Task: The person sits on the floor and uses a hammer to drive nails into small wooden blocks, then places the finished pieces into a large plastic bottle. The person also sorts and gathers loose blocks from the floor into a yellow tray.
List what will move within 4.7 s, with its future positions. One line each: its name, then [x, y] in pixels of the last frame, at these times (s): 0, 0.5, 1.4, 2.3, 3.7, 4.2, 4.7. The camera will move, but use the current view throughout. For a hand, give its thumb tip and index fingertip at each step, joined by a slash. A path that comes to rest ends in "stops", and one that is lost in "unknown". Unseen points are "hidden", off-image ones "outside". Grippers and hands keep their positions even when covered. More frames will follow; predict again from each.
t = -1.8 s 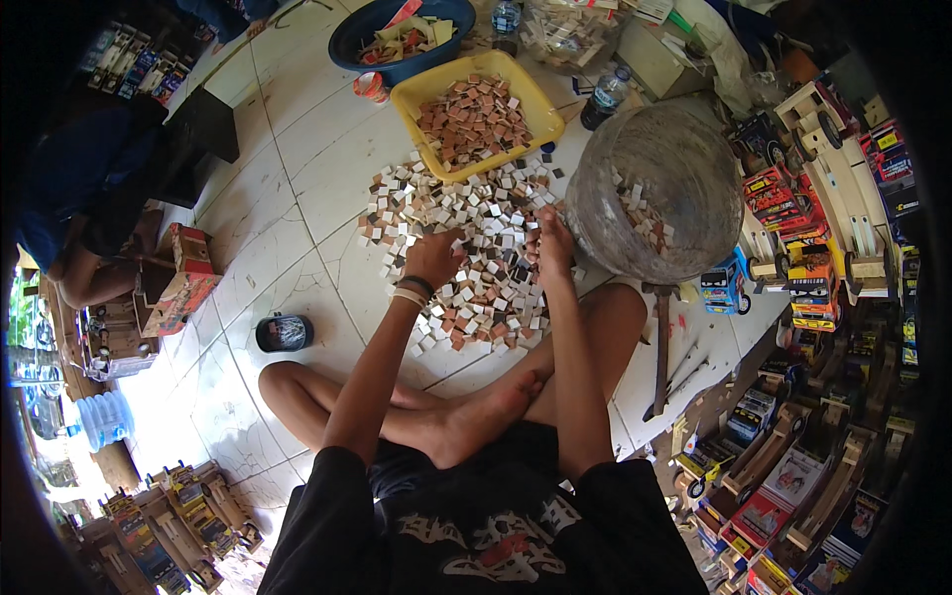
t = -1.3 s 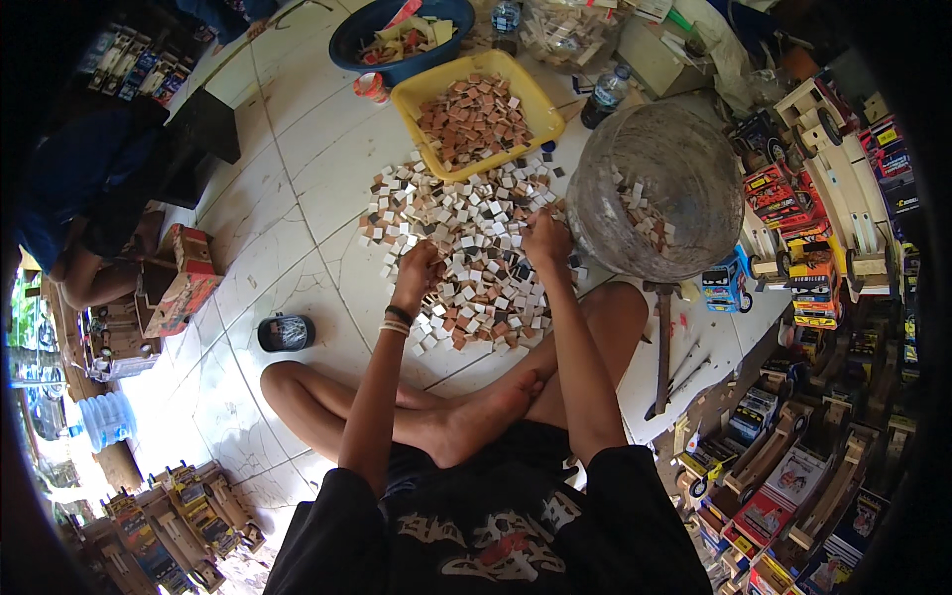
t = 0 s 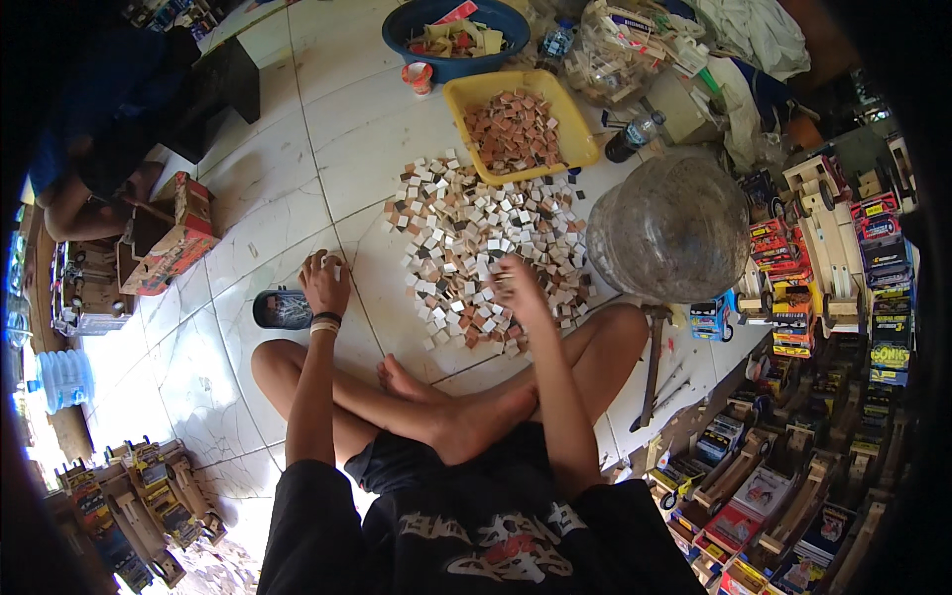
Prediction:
first handful of brown wooden blocks: [324, 266] [325, 288] stops
second handful of brown wooden blocks: [504, 281] [370, 297] [326, 318] stops
third handful of brown wooden blocks: hidden hidden [455, 235] [454, 237] [452, 316] [460, 325] [444, 324]
fourth handful of brown wooden blocks: hidden hidden hidden [526, 263] [521, 325] [526, 330] [524, 334]
left hand: [342, 265]/[337, 262] [339, 278]/[337, 275] [461, 242]/[463, 225] [463, 237]/[461, 232] [459, 312]/[459, 317] [472, 322]/[468, 309] [445, 301]/[451, 320]
right hand: [500, 260]/[498, 269] [367, 273]/[375, 277] [486, 240]/[489, 224] [526, 252]/[520, 247] [513, 324]/[519, 322] [517, 328]/[522, 322] [516, 332]/[518, 325]

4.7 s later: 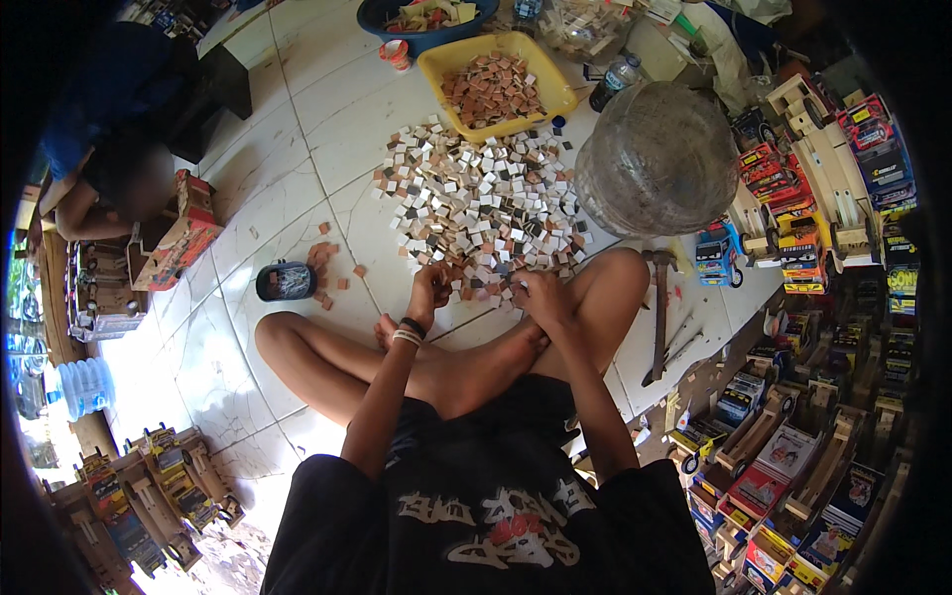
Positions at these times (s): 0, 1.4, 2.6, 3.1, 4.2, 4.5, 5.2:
third handful of brown wooden blocks: [440, 283] [437, 272] [450, 276] [459, 292] [453, 289] [448, 292] [441, 291]
fourth handful of brown wooden blocks: [524, 289] [550, 280] [531, 275] [514, 285] [488, 271] [484, 271] [510, 281]
left hand: [439, 259]/[447, 278] [444, 262]/[448, 265] [451, 257]/[456, 271] [472, 292]/[468, 283] [462, 284]/[453, 286] [463, 291]/[453, 294] [447, 274]/[446, 288]
right hand: [515, 287]/[516, 280] [552, 260]/[546, 268] [531, 254]/[523, 266] [501, 284]/[499, 279] [475, 265]/[477, 263] [472, 272]/[477, 264] [507, 254]/[494, 257]

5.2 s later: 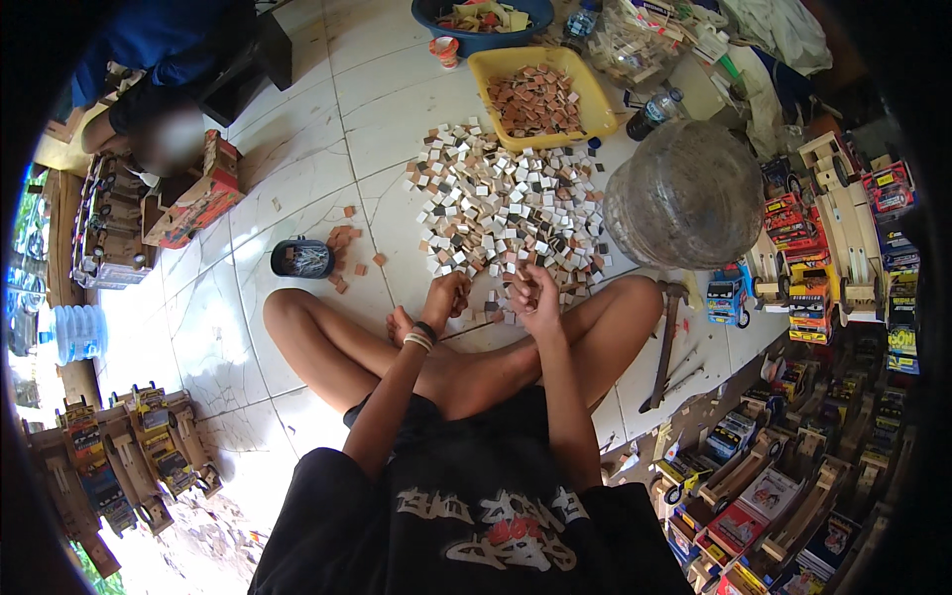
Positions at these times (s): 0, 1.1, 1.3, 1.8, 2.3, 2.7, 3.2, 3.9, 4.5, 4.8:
third handful of brown wooden blocks: [457, 292] [461, 277] [454, 278] [437, 277] [446, 287] [498, 264] [470, 276] [509, 244] [482, 249] [490, 251]
fourth handful of brown wooden blocks: [527, 292] [499, 272] [499, 275] [499, 278] [505, 285] [556, 273] [547, 267] [579, 281] [567, 275] [577, 272]
left hand: [465, 275]/[463, 290] [473, 276]/[467, 266] [469, 271]/[467, 264] [424, 252]/[445, 262] [451, 263]/[459, 270] [512, 262]/[506, 246] [469, 257]/[477, 267] [531, 245]/[518, 234] [479, 220]/[493, 235] [476, 216]/[495, 237]
right hand: [528, 264]/[515, 266] [482, 269]/[491, 262] [485, 274]/[491, 267] [485, 271]/[490, 269] [499, 273]/[497, 279] [550, 250]/[541, 253] [534, 262]/[544, 256] [571, 257]/[570, 258] [556, 262]/[565, 258] [586, 247]/[571, 256]

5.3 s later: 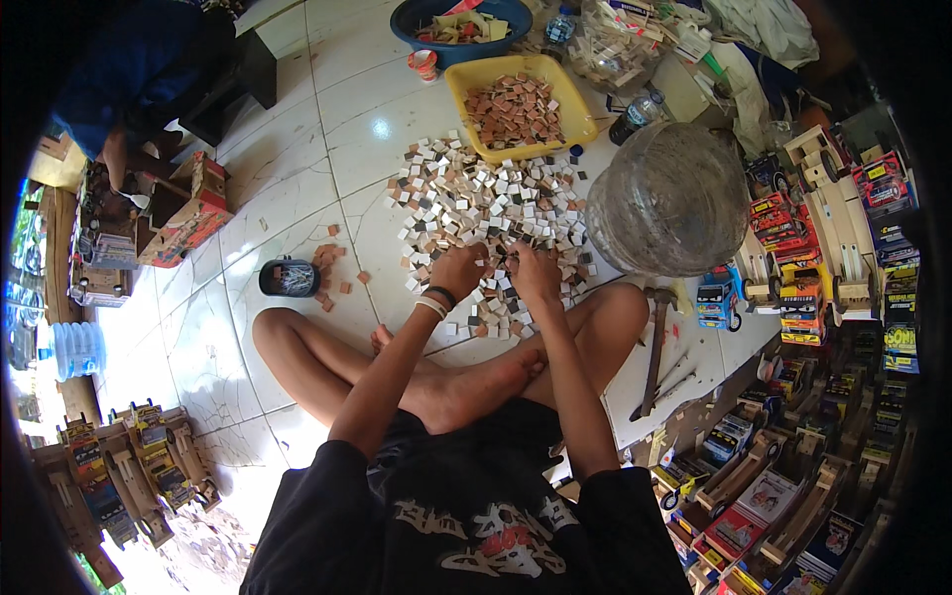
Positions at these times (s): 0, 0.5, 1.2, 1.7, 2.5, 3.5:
third handful of brown wooden blocks: [473, 263] [475, 266] [454, 260] [482, 302] [492, 307] [480, 296]
fourth handful of brown wooden blocks: [522, 265] [541, 274] [523, 258] [527, 256] [550, 291] [567, 303]
left hand: [487, 266]/[484, 259] [490, 266]/[486, 262] [448, 238]/[457, 250] [500, 303]/[497, 292] [509, 309]/[497, 304] [491, 295]/[489, 279]
right hand: [514, 261]/[514, 256] [542, 248]/[533, 258] [515, 255]/[505, 240] [518, 248]/[518, 248] [543, 275]/[540, 283] [567, 275]/[558, 281]

